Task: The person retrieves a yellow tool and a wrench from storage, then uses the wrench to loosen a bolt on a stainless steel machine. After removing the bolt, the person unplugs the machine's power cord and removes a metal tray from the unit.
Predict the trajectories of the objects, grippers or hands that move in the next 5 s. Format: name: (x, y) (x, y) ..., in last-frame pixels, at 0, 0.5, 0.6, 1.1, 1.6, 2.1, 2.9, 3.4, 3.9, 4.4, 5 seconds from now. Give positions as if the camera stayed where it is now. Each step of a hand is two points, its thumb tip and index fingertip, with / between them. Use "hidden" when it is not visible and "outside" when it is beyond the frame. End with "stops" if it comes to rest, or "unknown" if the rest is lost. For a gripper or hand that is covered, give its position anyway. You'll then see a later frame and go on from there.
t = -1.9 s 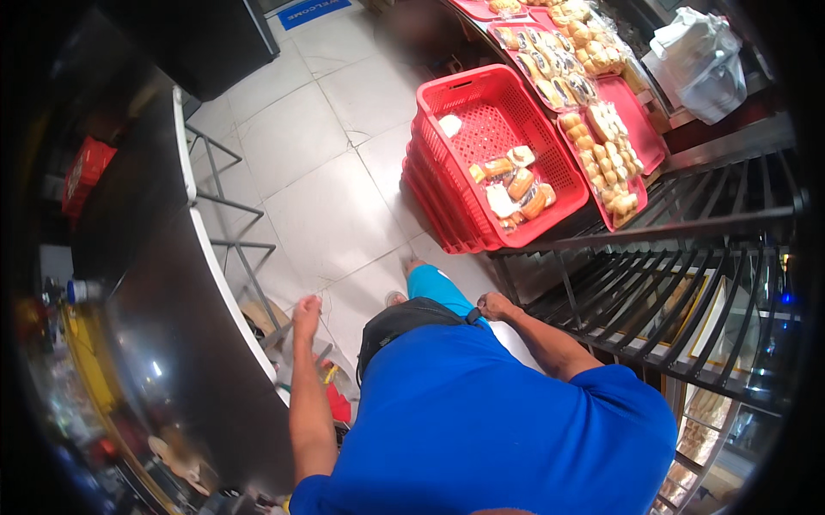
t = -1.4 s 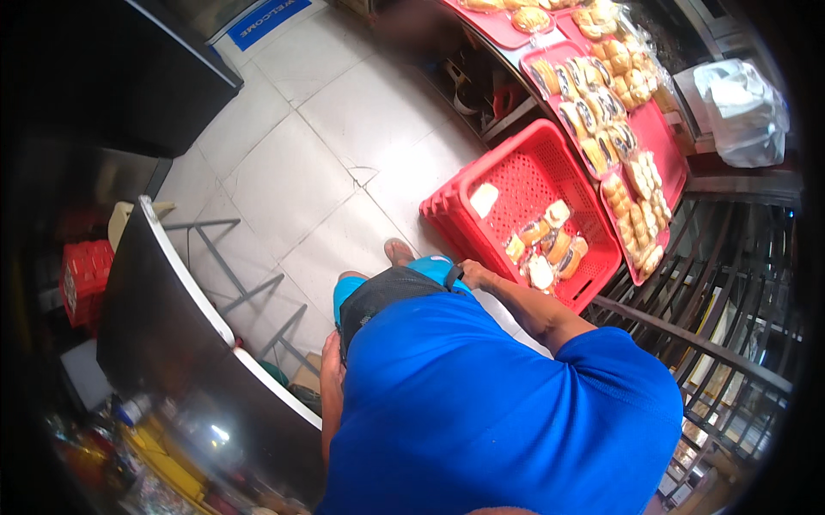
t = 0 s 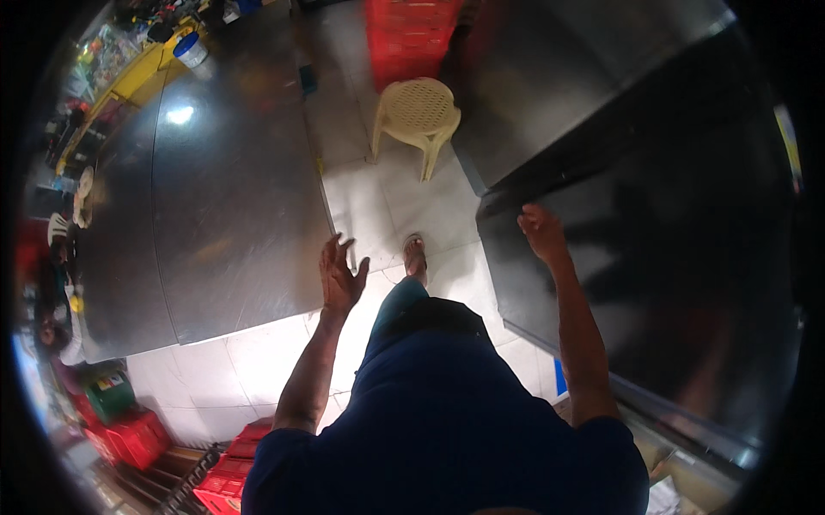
steel refrigerator door: (561, 84) (561, 84) (561, 84) (561, 84) (561, 84) (480, 88) (547, 206) (533, 165) (506, 61) stops
left hand: (365, 261)/(353, 242) (359, 208)/(341, 192) (370, 195)/(353, 181) (390, 103)/(381, 97) (457, 21)/(463, 10) outside (368, 30)/(391, 36) (369, 41)/(389, 48) (394, 40)/(411, 49) (401, 35)/(416, 47) (511, 30)/(534, 35)
right hand: (519, 221)/(524, 212) (487, 172)/(488, 171) (478, 156)/(479, 155) outside outside outside/(516, 5) (396, 266)/(407, 288) (394, 263)/(403, 281) (380, 206)/(380, 215) (368, 120)/(366, 125) (350, 118)/(348, 121)

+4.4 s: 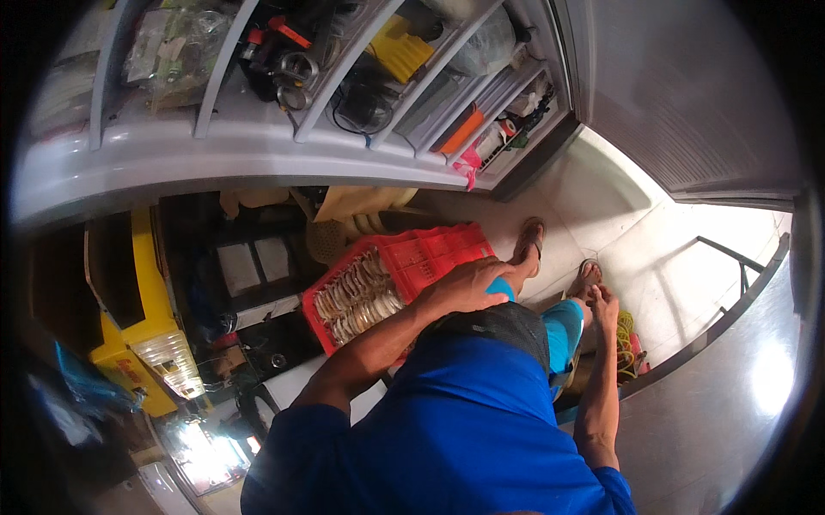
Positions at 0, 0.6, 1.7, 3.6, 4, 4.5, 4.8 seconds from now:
yellow tool set holder: (400, 49) (400, 49) hidden hidden (385, 50) (382, 63) (382, 63)
left hand: (504, 300)/(510, 269) (411, 141)/(398, 104) (344, 45)/(331, 40) (314, 77)/(313, 74) (396, 82)/(361, 61) (340, 7)/outside (327, 6)/outside
right hand: (593, 286)/(592, 285) (589, 309)/(587, 309) (582, 312)/(583, 312) (581, 311)/(581, 311) (582, 307)/(580, 306) stops

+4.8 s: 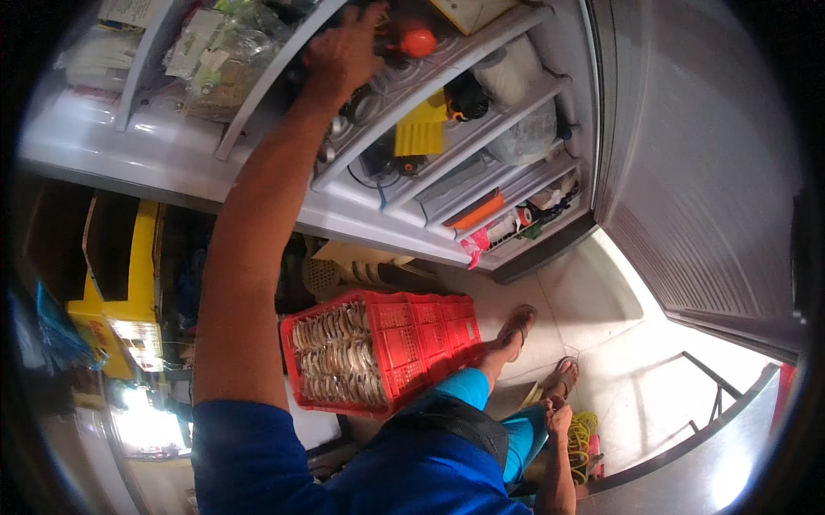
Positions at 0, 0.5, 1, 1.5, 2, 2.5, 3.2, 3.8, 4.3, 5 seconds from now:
black tool with orange knob: (397, 41) (346, 17) (405, 40) (393, 46) (353, 60) hidden hidden hidden hidden hidden
metal ring clamps: (342, 126) (342, 126) (342, 126) (350, 204) (387, 123) hidden hidden hidden hidden hidden
left hand: (380, 55)/(385, 2) (357, 41)/(333, 6) (417, 54)/(393, 19) (421, 64)/(393, 32) (411, 216)/(395, 186) (454, 252)/(441, 221) (384, 126)/(369, 113) (390, 129)/(376, 112) (398, 137)/(389, 124) (445, 148)/(417, 112)
right hand: (550, 401)/(550, 400) (552, 398)/(554, 398) (476, 291)/(466, 277) (390, 184)/(374, 187) (424, 140)/(436, 121) (416, 84)/(419, 70) (458, 249)/(457, 237) (406, 167)/(406, 152) (411, 186)/(413, 168) (456, 235)/(458, 201)

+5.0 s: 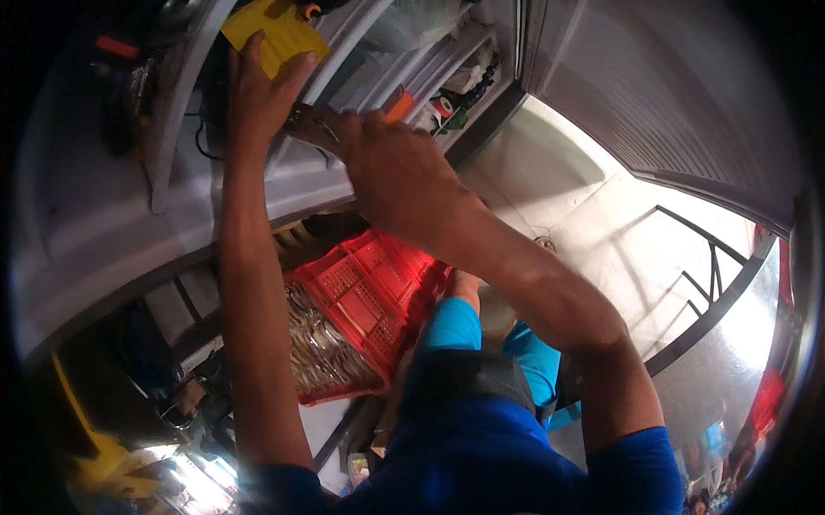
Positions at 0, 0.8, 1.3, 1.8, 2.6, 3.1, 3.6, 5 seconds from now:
yellow tool set holder: (275, 32) (292, 106) (509, 259) (489, 284) (482, 276) (253, 68) (281, 33) hidden
metal locking pliers: (317, 127) (507, 267) (554, 240) (526, 260) (525, 240) (271, 56) (426, 142) (656, 407)
left hand: (312, 61)/(261, 35) (291, 120)/(266, 104) (491, 267)/(492, 241) (400, 143)/(384, 111) (282, 56)/(267, 30) (315, 131)/(283, 91) (309, 42)/(266, 23) (546, 422)/(565, 398)
right hand: (369, 169)/(353, 122) (505, 295)/(513, 279) (515, 270)/(515, 254) (504, 289)/(504, 269) (503, 275)/(502, 255) (274, 86)/(284, 54) (441, 205)/(439, 152) (725, 380)/(725, 342)

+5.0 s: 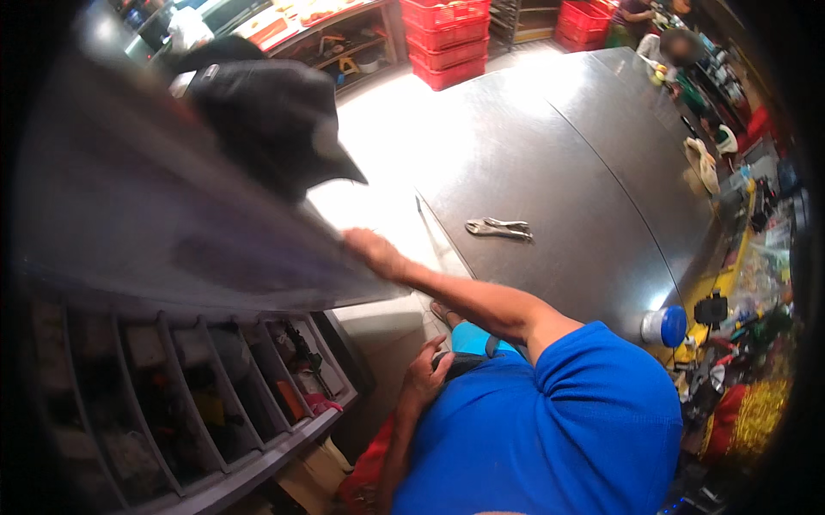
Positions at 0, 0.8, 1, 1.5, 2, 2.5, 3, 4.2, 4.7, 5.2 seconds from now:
steel refrigerator door: (193, 225) (178, 379) (178, 379) hidden hidden hidden hidden hidden hidden hidden
left hand: (449, 355)/(442, 337) (359, 315)/(347, 307) (336, 289)/(331, 288) (300, 184)/(298, 186) (294, 113)/(292, 115) (301, 112)/(300, 113) (302, 101)/(299, 104) (305, 101)/(292, 98) (313, 113)/(297, 113) (322, 120)/(311, 119)
right hand: (346, 242)/(339, 244) (370, 274)/(370, 272) (354, 222)/(354, 222) (318, 158)/(321, 160) (311, 105)/(312, 109) (317, 94)/(319, 98) (323, 97)/(325, 98) (317, 96)/(318, 94) (331, 109)/(333, 108) (337, 110)/(342, 114)

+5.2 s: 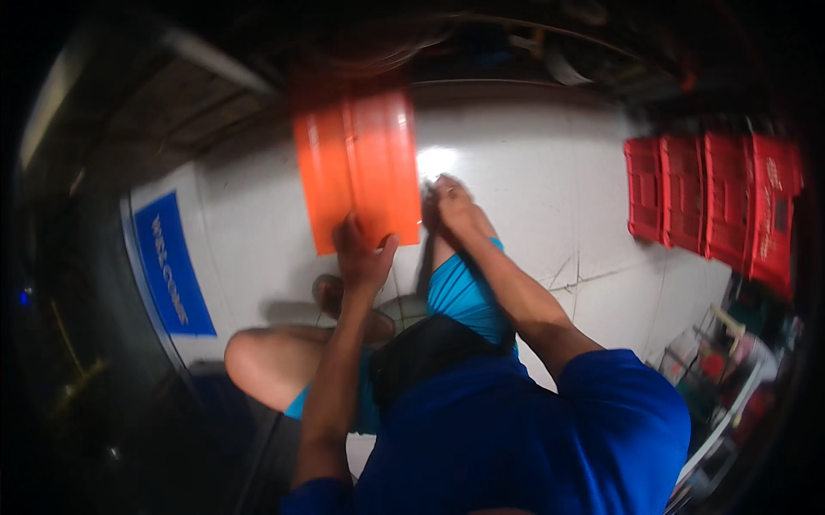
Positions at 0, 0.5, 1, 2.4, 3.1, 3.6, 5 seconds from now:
orange metal toolbox: (358, 167) (348, 176) (356, 204) (316, 237) (323, 219) (322, 215) (321, 212)
left hand: (392, 238)/(354, 212) (366, 193)/(316, 168) (368, 222)/(314, 191) (232, 222)/(214, 213) (272, 196)/(273, 185) (271, 185)/(272, 172) (262, 140)/(259, 129)
right hand: (438, 181)/(441, 177) (386, 185)/(404, 157) (396, 215)/(410, 182) (440, 213)/(438, 215) (441, 221)/(438, 215) stops

